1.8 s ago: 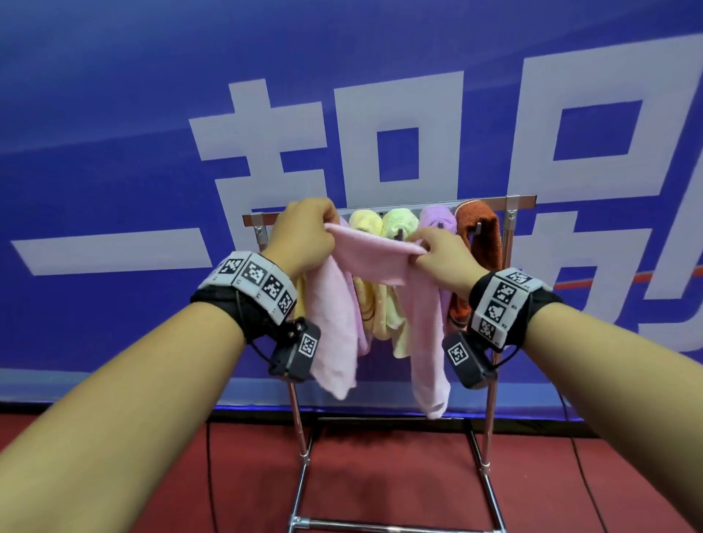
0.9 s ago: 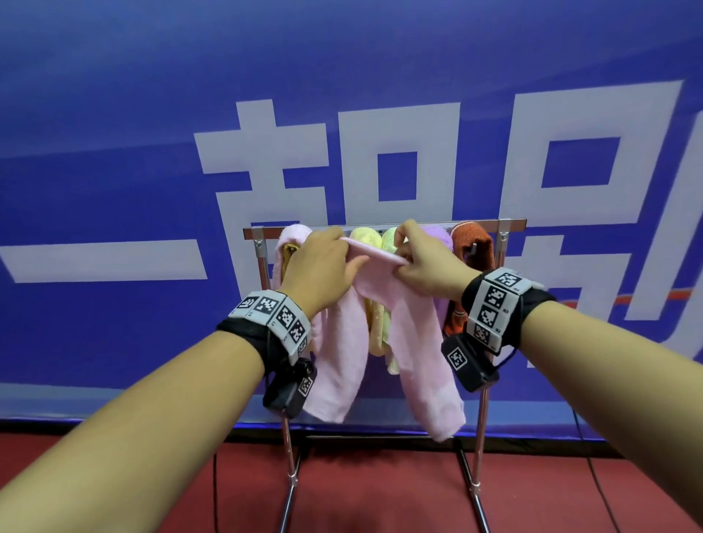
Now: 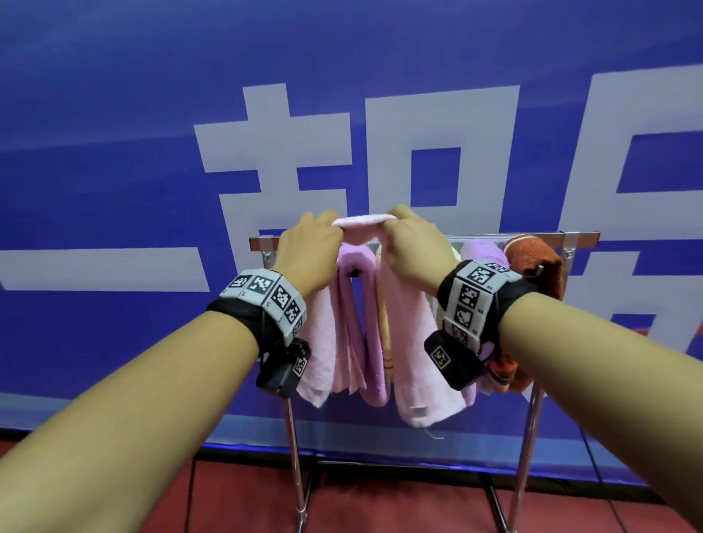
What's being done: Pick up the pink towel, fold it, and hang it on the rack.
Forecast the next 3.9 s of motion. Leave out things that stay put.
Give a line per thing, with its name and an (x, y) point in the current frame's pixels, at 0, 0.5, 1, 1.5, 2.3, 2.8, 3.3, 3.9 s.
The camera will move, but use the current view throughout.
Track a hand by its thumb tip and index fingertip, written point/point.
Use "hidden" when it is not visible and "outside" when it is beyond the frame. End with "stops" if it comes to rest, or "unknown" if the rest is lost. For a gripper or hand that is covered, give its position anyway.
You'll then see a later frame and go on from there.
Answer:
light pink towel: (362, 227) (374, 300) (376, 297) (379, 314) (369, 323) (372, 321) stops
left hand: (322, 243)/(330, 241) (344, 248)/(352, 240) (350, 253)/(366, 216) (336, 257)/(339, 252) (358, 272)/(374, 263) (367, 272)/(369, 273) (368, 272)/(374, 271) (374, 272)/(371, 271)
right hand: (393, 241)/(384, 241) (377, 247)/(354, 242) (372, 241)/(359, 229) (364, 262)/(361, 256) (379, 285)/(375, 294) (381, 273)/(378, 275) (385, 269)/(391, 278) (388, 278)/(385, 279)

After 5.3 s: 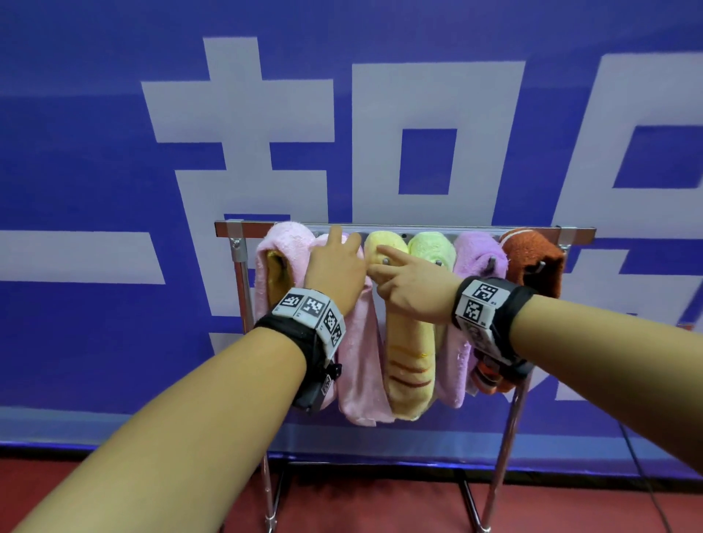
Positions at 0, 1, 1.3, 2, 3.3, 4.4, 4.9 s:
light pink towel: (360, 327) (327, 321) (319, 318) (321, 322) (343, 339) (324, 327) (325, 320)
left hand: (359, 265)/(356, 258) (312, 265)/(330, 238) (311, 239)/(314, 241) (311, 245)/(317, 242) (312, 342)/(316, 340) (318, 273)/(312, 265) (312, 261)/(318, 249)
right hand: (395, 293)/(404, 299) (325, 282)/(343, 256) (361, 245)/(359, 235) (362, 245)/(354, 237) (329, 313)/(337, 316) (337, 277)/(329, 267) (363, 268)/(360, 251)

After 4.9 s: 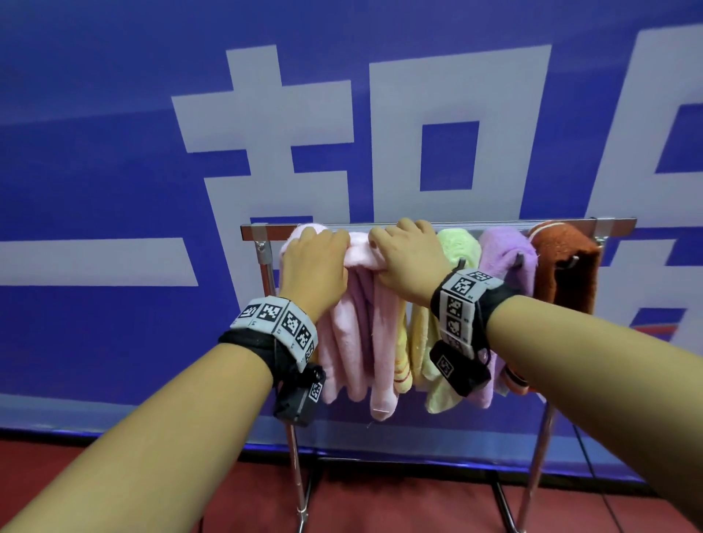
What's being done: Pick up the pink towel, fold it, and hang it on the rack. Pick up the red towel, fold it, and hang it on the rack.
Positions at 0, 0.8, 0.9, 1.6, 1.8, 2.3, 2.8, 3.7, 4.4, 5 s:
light pink towel: (349, 319) (347, 323) (346, 327) (348, 338) stops
left hand: (335, 261)/(340, 249) (342, 267)/(337, 262) (339, 278)/(337, 269) (390, 474)/(386, 432) outside/(403, 493) outside outside outside outside outside
right hand: (385, 266)/(382, 250) (364, 260)/(382, 266) (366, 262)/(384, 272) (458, 475)/(431, 439) outside/(448, 503) outside outside outside outside outside

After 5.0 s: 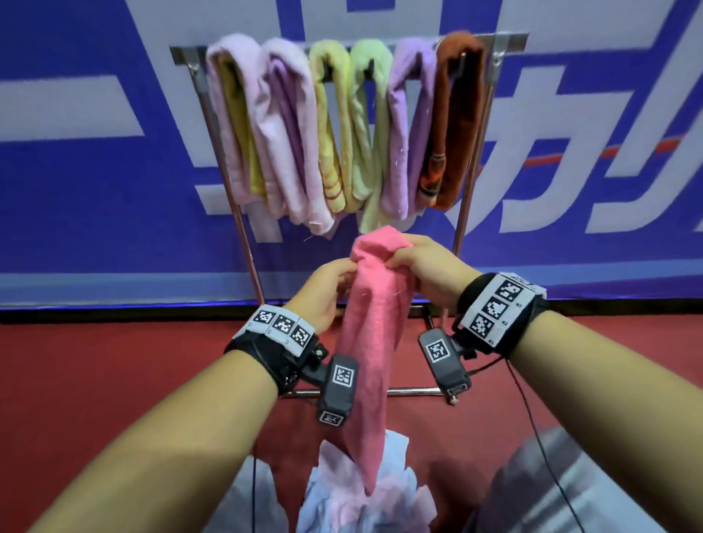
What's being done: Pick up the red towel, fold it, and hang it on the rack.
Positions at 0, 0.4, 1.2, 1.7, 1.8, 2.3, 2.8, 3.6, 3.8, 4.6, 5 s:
coral red towel: (373, 346) (393, 313) (355, 299) (360, 274) (366, 272) (385, 271) (386, 276) (380, 288) (382, 303) (367, 325) (365, 308)
left hand: (360, 269)/(364, 285) (375, 243)/(382, 236) (363, 182)/(366, 180) (326, 219)/(319, 217) (321, 224)/(311, 217) (301, 201)/(303, 195) (286, 205)/(286, 194) (299, 199)/(293, 207) (321, 193)/(322, 198) (330, 213)/(349, 206) (388, 189)/(380, 202)
right hand: (391, 270)/(370, 253) (406, 243)/(382, 219) (381, 183)/(376, 184) (420, 106)/(408, 111) (427, 103)/(414, 108) (451, 109)/(440, 112) (455, 134)/(444, 136) (449, 171)/(446, 170) (435, 175)/(435, 165) (402, 212)/(387, 205) (368, 213)/(380, 209)

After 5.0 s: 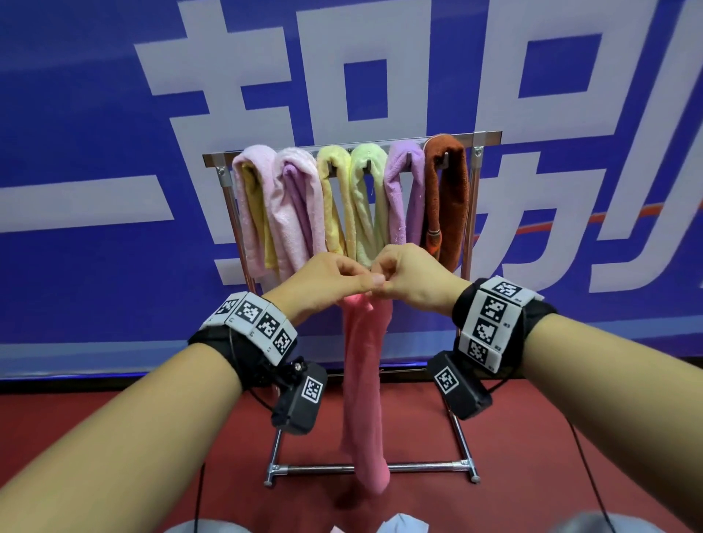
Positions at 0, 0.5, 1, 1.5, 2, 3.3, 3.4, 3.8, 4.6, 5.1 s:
coral red towel: (365, 390) (361, 410) (371, 398) (378, 368) (364, 301) (363, 282) (361, 282) (347, 281) (355, 271) (354, 277)
left hand: (383, 276)/(377, 286) (359, 308)/(376, 295) (334, 286)/(368, 271) (325, 239)/(362, 228) (304, 179)/(335, 167) (310, 190)/(332, 182) (311, 194)/(327, 185) (306, 195)/(304, 179) (309, 170)/(301, 161) (310, 170)/(298, 161)
right hand: (367, 295)/(378, 291) (360, 307)/(377, 299) (403, 325)/(410, 322) (431, 257)/(435, 265) (408, 185)/(401, 183) (385, 192)/(398, 187) (383, 200)/(404, 186) (379, 177)/(400, 181) (389, 165)/(386, 160) (396, 162)/(389, 160)

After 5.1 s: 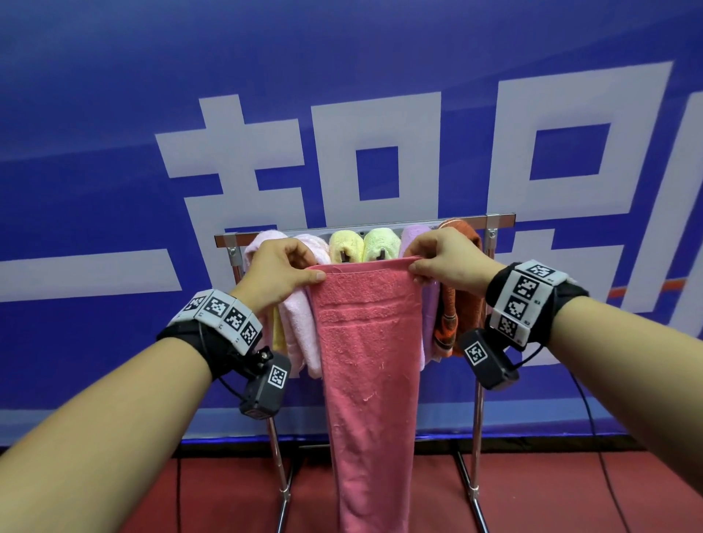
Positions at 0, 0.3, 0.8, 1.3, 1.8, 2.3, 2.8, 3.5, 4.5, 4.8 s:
left hand: (325, 277)/(312, 267) (327, 279)/(313, 269) (325, 283)/(322, 275) (322, 278)/(318, 272) (323, 283)/(339, 282) (338, 283)/(360, 286) (350, 289)/(341, 284) (356, 286)/(356, 276) (351, 281)/(356, 267) (356, 274)/(359, 259)
right hand: (414, 267)/(406, 265) (401, 265)/(408, 266) (407, 270)/(414, 267) (410, 272)/(409, 260) (418, 287)/(383, 297) (364, 292)/(361, 294) (356, 291)/(363, 293) (354, 288)/(365, 282) (380, 287)/(376, 279) (381, 284)/(387, 282)

